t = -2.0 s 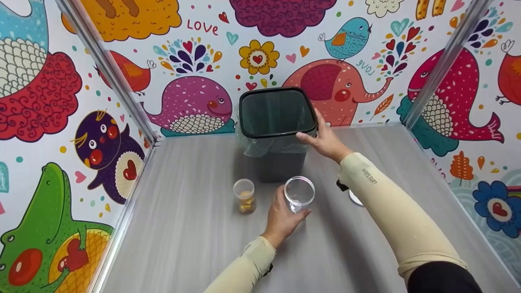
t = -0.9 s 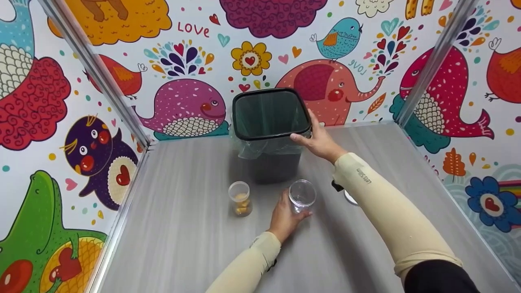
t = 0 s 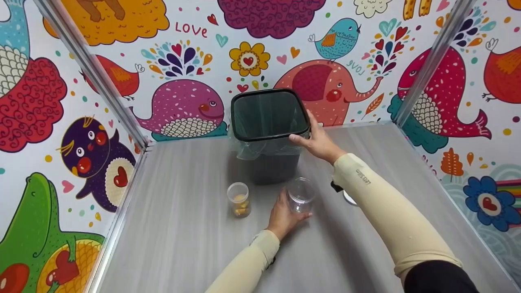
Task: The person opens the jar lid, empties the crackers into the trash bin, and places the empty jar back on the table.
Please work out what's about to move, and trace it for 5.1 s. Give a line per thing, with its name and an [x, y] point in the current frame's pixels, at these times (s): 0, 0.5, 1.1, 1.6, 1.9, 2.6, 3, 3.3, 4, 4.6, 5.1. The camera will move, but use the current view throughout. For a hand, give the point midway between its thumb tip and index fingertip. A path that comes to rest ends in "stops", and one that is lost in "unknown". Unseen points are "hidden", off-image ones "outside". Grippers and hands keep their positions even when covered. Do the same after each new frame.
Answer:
left hand: [298, 204] [281, 215] [216, 204] [238, 204] [241, 204] stops

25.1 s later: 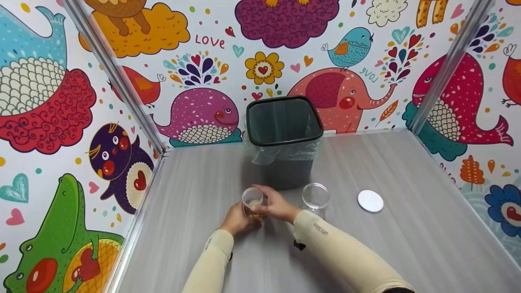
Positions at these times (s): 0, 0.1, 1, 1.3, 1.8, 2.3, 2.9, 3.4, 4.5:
translucent screw lid: [252, 197] [252, 196] [252, 196] [252, 197] [252, 196] [252, 196] [252, 196] [252, 196] [271, 188]
right hand: [252, 201] [251, 201] [251, 202] [250, 202] [251, 201] [251, 201] [252, 202] [251, 201] [268, 192]

